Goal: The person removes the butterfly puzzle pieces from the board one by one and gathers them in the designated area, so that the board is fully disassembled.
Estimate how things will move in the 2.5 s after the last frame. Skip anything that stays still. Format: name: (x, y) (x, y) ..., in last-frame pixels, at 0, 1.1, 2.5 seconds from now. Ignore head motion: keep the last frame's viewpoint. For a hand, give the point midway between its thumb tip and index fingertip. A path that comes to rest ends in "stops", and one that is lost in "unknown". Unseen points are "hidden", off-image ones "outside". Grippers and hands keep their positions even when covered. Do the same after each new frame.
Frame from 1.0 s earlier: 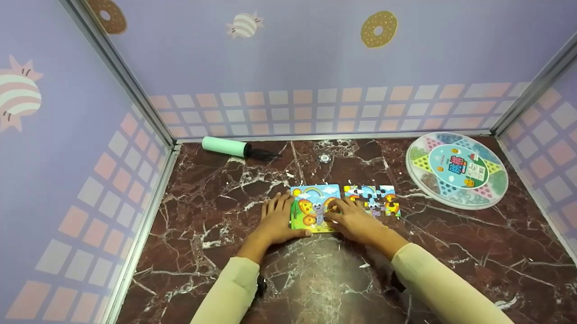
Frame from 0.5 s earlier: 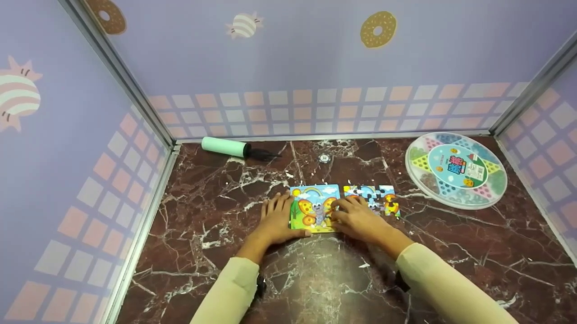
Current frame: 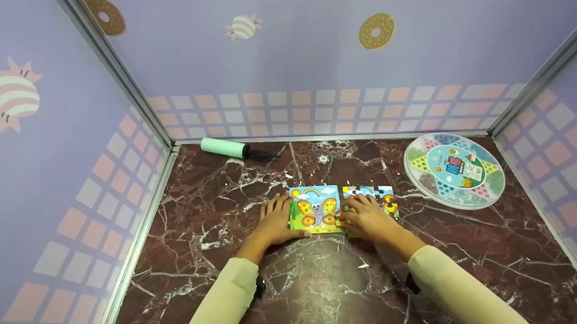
yellow-green butterfly puzzle corner piece: (343, 224) (382, 228) (395, 230)
right hand: (337, 218) (373, 228) (387, 228)

